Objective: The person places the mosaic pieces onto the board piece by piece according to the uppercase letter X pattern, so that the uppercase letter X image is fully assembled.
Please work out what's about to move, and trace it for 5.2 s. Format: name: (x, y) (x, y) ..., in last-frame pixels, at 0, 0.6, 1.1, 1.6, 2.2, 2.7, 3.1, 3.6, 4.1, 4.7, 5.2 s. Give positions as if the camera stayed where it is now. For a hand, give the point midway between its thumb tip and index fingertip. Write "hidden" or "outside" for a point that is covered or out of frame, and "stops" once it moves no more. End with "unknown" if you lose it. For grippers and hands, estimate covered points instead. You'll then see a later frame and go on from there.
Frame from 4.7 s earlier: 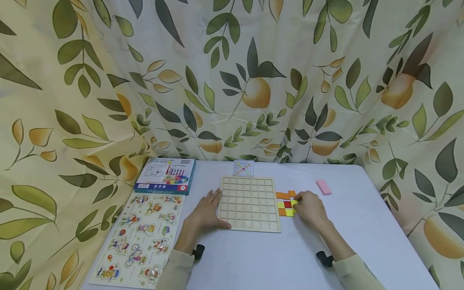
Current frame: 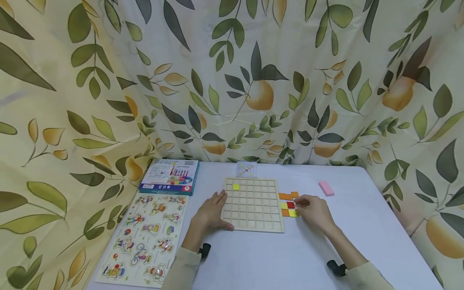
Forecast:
yellow mosaic tile: hidden (300, 213) (287, 202) (269, 195) (252, 193) (244, 193) stops
thin wooden pick-up stick: (299, 203) (306, 206) (295, 197) (277, 191) (259, 188) hidden hidden hidden hidden hidden (298, 201)
right hand: (303, 206) (308, 210) (297, 197) (278, 190) (261, 188) (252, 188) (251, 190) (259, 189) (278, 192) (296, 201) (300, 203)

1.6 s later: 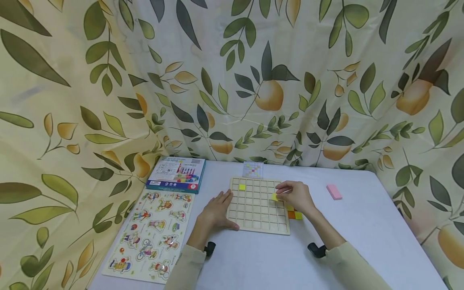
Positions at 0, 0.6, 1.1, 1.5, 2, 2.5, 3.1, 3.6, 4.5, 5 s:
yellow mosaic tile: (276, 197) (258, 194) (250, 194) stops
red mosaic tile: (297, 207) (297, 207) (297, 207) (297, 207) (297, 207) hidden hidden (297, 207) (287, 201) (273, 201)
thin wooden pick-up stick: (283, 193) (265, 189) hidden hidden hidden hidden hidden (305, 203) (296, 198) (282, 196)
right hand: (285, 192) (268, 189) (259, 188) (257, 190) (266, 190) (285, 194) (303, 204) (307, 206) (298, 198) (282, 197)

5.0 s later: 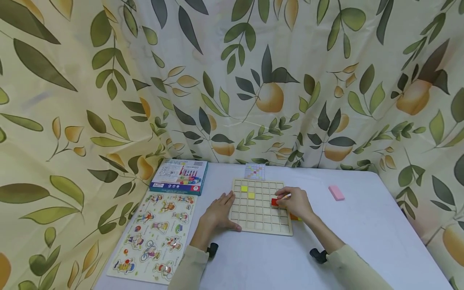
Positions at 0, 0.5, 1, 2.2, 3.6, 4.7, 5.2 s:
red mosaic tile: (275, 202) (262, 202) stops
yellow mosaic tile: (301, 217) (301, 217) (301, 217) hidden (296, 210) (268, 209) (267, 210)
thin wooden pick-up stick: (283, 197) (270, 197) (266, 197) (290, 201) (304, 205) (275, 205) hidden
right hand: (284, 198) (271, 198) (268, 199) (293, 202) (307, 204) (278, 203) (275, 206)

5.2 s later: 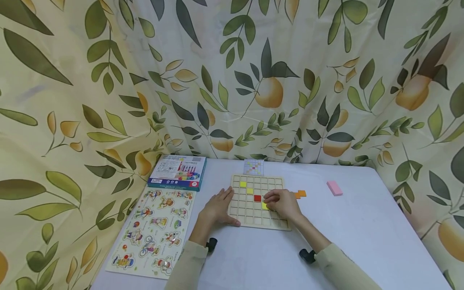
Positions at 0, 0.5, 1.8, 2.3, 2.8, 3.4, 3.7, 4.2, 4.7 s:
yellow mosaic tile: hidden hidden (291, 204) (281, 208) (274, 213) stops
orange mosaic tile: (292, 212) (292, 212) (292, 212) (292, 212) (292, 212) (292, 212) (292, 212) (294, 212) (289, 203)
thin wooden pick-up stick: hidden hidden (298, 199) (289, 203) hidden hidden hidden (301, 208) (299, 199)
right hand: (274, 201) (288, 197) (301, 199) (290, 203) (284, 208) (287, 209) (297, 208) (302, 212) (299, 199)

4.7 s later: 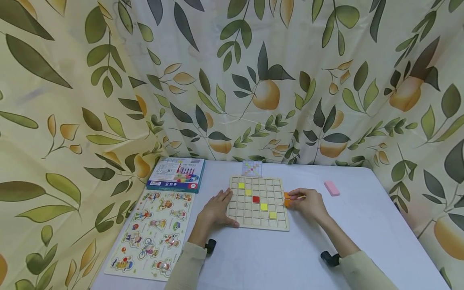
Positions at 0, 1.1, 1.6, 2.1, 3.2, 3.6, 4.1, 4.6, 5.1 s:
orange mosaic tile: (287, 203) (271, 186) stops
orange mosaic tile: hidden hidden hidden hidden (290, 192) (276, 190) (267, 192) (263, 193) (263, 193)
thin wooden pick-up stick: (297, 199) (278, 182) (278, 183) (291, 187) (296, 187) (283, 186) hidden hidden hidden
right hand: (297, 199) (280, 182) (280, 184) (295, 187) (299, 186) (286, 184) (277, 186) (272, 188) (273, 188)

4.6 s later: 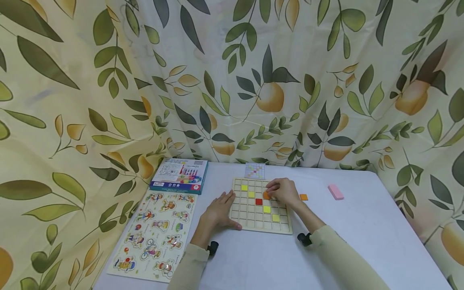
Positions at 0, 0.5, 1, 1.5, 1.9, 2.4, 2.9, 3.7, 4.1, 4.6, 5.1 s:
orange mosaic tile: (304, 197) (304, 197) (304, 197) (304, 197) (303, 198) (302, 200) (301, 201) (281, 200) (270, 202) (258, 205) (251, 207)
thin wooden pick-up stick: hidden hidden hidden (309, 193) (309, 194) (309, 194) (309, 195) (290, 196) (279, 197) (266, 199) (257, 201)
right hand: (275, 190) (276, 190) (302, 188) (311, 194) (312, 195) (312, 194) (312, 195) (291, 195) (280, 196) (268, 198) (260, 201)

